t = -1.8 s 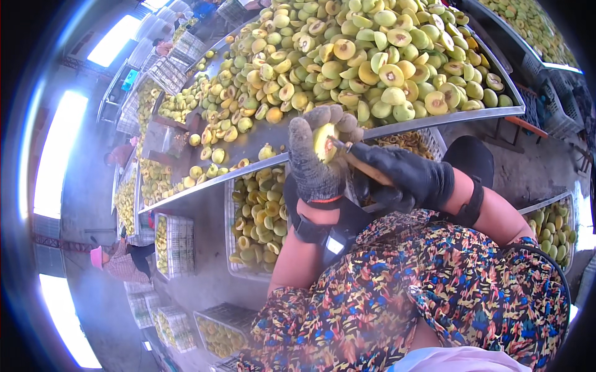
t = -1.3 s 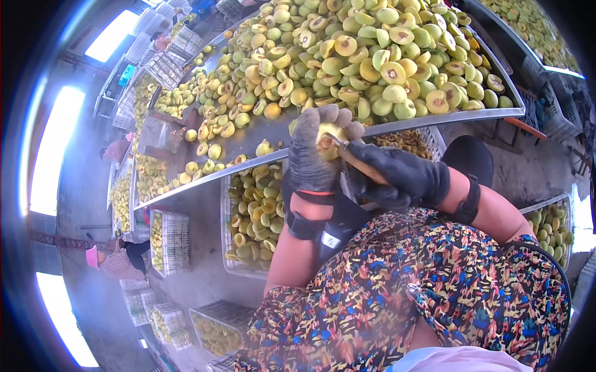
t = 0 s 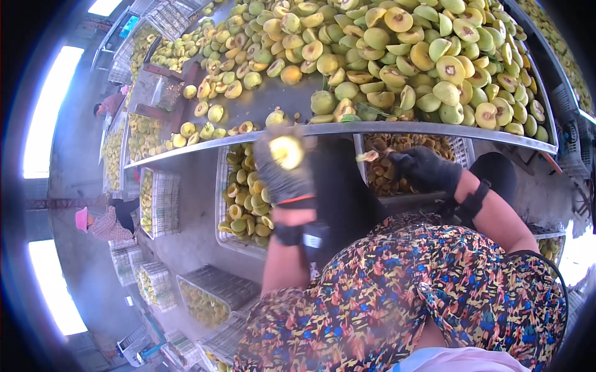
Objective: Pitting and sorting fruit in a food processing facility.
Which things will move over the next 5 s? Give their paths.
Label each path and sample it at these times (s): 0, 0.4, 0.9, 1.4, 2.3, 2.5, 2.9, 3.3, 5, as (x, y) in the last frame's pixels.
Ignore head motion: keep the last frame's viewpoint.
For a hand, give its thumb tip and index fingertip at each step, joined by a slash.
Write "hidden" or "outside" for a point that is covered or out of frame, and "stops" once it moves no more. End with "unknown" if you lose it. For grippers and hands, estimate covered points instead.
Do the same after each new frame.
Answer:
wooden-handled pitting knife: (380, 154) (377, 146) (371, 130) (379, 162) hidden hidden hidden (385, 129) (391, 167)
pale yellow peach half: (277, 119) (274, 116) (348, 122) (361, 139) hidden hidden hidden hidden hidden
yellow peach half: (327, 63) (327, 63) (327, 63) (327, 63) (327, 63) (327, 63) (313, 74) (354, 122) (284, 153)
left hand: (275, 134)/(282, 132) (278, 117)/(263, 106) (331, 131)/(329, 88) (332, 107)/(342, 84) (256, 152)/(245, 148) (312, 86)/(306, 69) (305, 61)/(314, 65) (330, 108)/(347, 95) (275, 143)/(270, 138)
right hand: (396, 159)/(398, 180) (404, 166)/(414, 168) (379, 148)/(373, 165) (387, 173)/(381, 203) (411, 167)/(421, 172) (403, 167)/(413, 175) (422, 176)/(431, 182) (387, 143)/(380, 144) (389, 160)/(402, 191)

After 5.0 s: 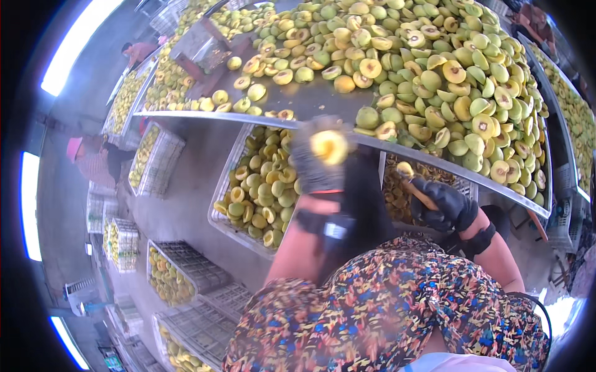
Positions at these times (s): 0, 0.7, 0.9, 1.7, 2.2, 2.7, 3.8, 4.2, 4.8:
wooden-handled pitting knife: (417, 192) (421, 186) (413, 139) (414, 172) (429, 184) (423, 198) (415, 162) (413, 151) (421, 170)
orange-yellow peach half: (344, 84) (354, 87) (391, 116) (405, 155) (416, 151) (428, 162) hidden hidden hidden
yellow peach half: (371, 68) (371, 68) (371, 68) (371, 68) (371, 68) (371, 68) (371, 68) (379, 115) (412, 150)
left hand: (327, 134)/(323, 129) (355, 90)/(356, 75) (372, 107)/(380, 91) (414, 152)/(412, 129) (408, 110)/(423, 120) (425, 132)/(434, 135) (354, 93)/(334, 84) (381, 105)/(383, 98) (404, 116)/(416, 126)
right hand: (419, 184)/(419, 216) (422, 208)/(422, 197) (420, 152)/(409, 176) (416, 186)/(422, 175) (431, 178)/(418, 220) (427, 181)/(425, 228) (416, 204)/(411, 198) (415, 169)/(401, 164) (424, 176)/(413, 210)

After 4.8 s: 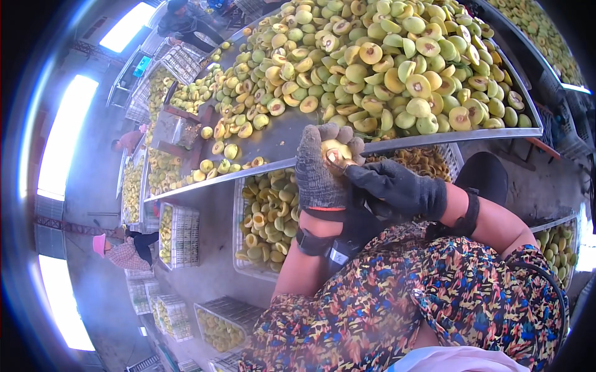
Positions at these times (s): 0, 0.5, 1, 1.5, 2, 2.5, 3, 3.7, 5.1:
wooden-handled pitting knife: (348, 166) (360, 191) (349, 174) (340, 159) (333, 149) (342, 173) (357, 185) hidden (356, 164)
yellow peach half: (292, 100) (292, 100) (292, 100) (297, 107) (303, 149) (326, 164) (329, 159) hidden hidden
golden yellow peach half: hidden hidden hidden hidden (284, 122) (284, 122) (284, 122) (284, 122) (334, 163)
left hand: (310, 132)/(330, 131) (299, 147)/(328, 142) (266, 178)/(254, 175) (293, 106)/(295, 107) (282, 143)/(298, 130) (317, 145)/(317, 142) (295, 143)/(319, 134) (280, 143)/(267, 133) (312, 141)/(329, 129)
right hand: (348, 171)/(362, 202) (367, 181)/(378, 214) (400, 172)/(409, 176) (405, 192)/(399, 183) (341, 162)/(343, 166) (344, 181)/(357, 205) (357, 169)/(359, 207) (398, 182)/(402, 185) (357, 171)/(362, 189)

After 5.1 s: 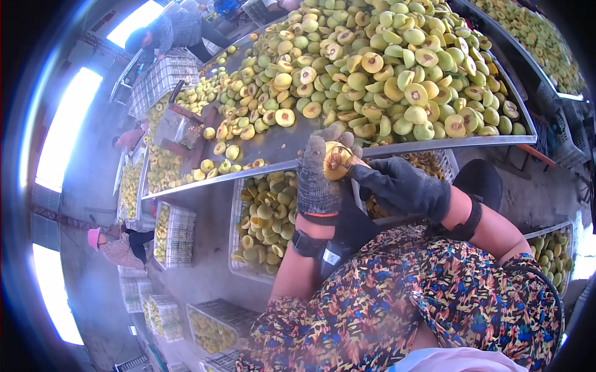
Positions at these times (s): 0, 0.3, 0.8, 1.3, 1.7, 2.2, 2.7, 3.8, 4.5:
wooden-handled pitting knife: (357, 163) (353, 174) (362, 193) (356, 178) (352, 167) (347, 154) (348, 172) (365, 174) (361, 199)
yellow-green peach half: (285, 117) (285, 117) (285, 117) (285, 117) (288, 115) (298, 128) (312, 169) (329, 153) (317, 168)
left hand: (316, 140)/(332, 130) (329, 147)/(333, 137) (317, 154)/(336, 139) (256, 168)/(242, 169) (296, 126)/(287, 118) (294, 140)/(304, 118) (288, 148)/(324, 132) (340, 152)/(341, 139) (338, 152)/(330, 144)
right hand: (357, 169)/(362, 187) (356, 180)/(364, 212) (362, 173)/(366, 214) (411, 202)/(417, 199) (381, 187)/(392, 187) (349, 163)/(352, 161) (347, 188)/(348, 168) (356, 165)/(365, 189) (351, 182)/(359, 213)

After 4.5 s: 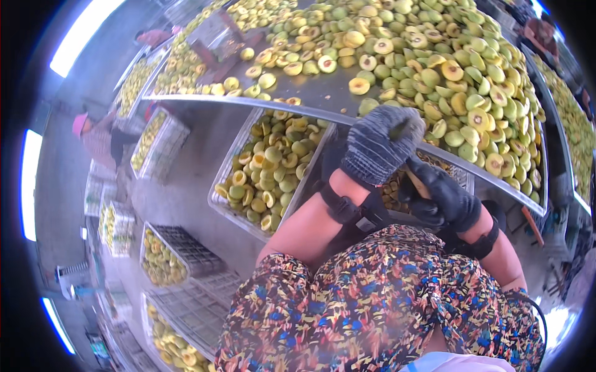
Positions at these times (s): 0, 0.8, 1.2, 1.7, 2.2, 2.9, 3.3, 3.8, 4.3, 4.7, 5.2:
wooden-handled pitting knife: (415, 182) (390, 175) (409, 164) (430, 152) (409, 135) (408, 173) (412, 162) (415, 148) (418, 135) (418, 152) (428, 136)
yellow-green peach half: (400, 130) (359, 136) hidden hidden hidden hidden hidden hidden hidden hidden hidden
golden yellow peach half: (359, 86) (359, 86) (359, 86) (373, 84) (400, 119) (404, 139) hidden hidden hidden hidden hidden
green peach half: (366, 76) (366, 76) (366, 76) (366, 76) (366, 76) (366, 76) (366, 76) (369, 79) (406, 119) (408, 133) (423, 117)
left hand: (412, 127)/(408, 116) (348, 122)/(363, 121) (298, 95)/(283, 89) (373, 84)/(374, 83) (393, 97)/(398, 93) (387, 111)/(404, 115) (283, 126)/(277, 120) (371, 94)/(372, 84) (396, 99)/(403, 101) (388, 96)/(411, 117) (410, 132)/(417, 112)
right hand: (415, 162)/(405, 195) (387, 180)/(391, 191) (426, 203)/(434, 210) (437, 150)/(422, 168) (411, 141)/(401, 174) (412, 165)/(400, 189) (420, 181)/(423, 208) (420, 174)/(421, 194) (417, 145)/(407, 154) (416, 161)/(416, 156) (421, 148)/(417, 154)

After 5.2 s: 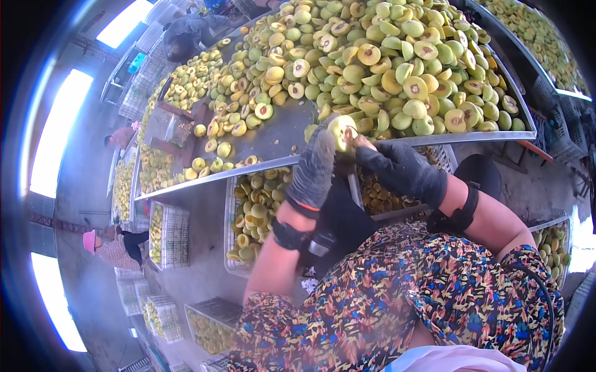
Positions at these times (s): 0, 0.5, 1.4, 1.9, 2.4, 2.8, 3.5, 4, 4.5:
wooden-handled pitting knife: (363, 143) (354, 180) (346, 185) (343, 170) (339, 154) (336, 139) (345, 176) (355, 187) hidden
green peach half: (342, 133) (327, 155) (320, 168) hidden hidden hidden hidden hidden hidden
green peach half with red pit: (264, 111) (264, 111) (264, 111) (264, 111) (282, 111) (316, 140) (317, 151) (331, 158) hidden
left hand: (340, 152)/(340, 128) (307, 127)/(325, 125) (290, 158)/(305, 150) (248, 130)/(232, 128) (279, 118)/(275, 104) (294, 130)/(304, 121) (301, 127)/(317, 119) (309, 142)/(332, 132) (252, 179)/(239, 179)
right hand: (357, 161)/(363, 165) (344, 164)/(350, 202) (345, 185)/(361, 211) (402, 194)/(418, 197) (402, 203)/(396, 192) (337, 155)/(342, 166) (338, 163)/(351, 205) (357, 167)/(372, 212) (417, 206)/(425, 204)

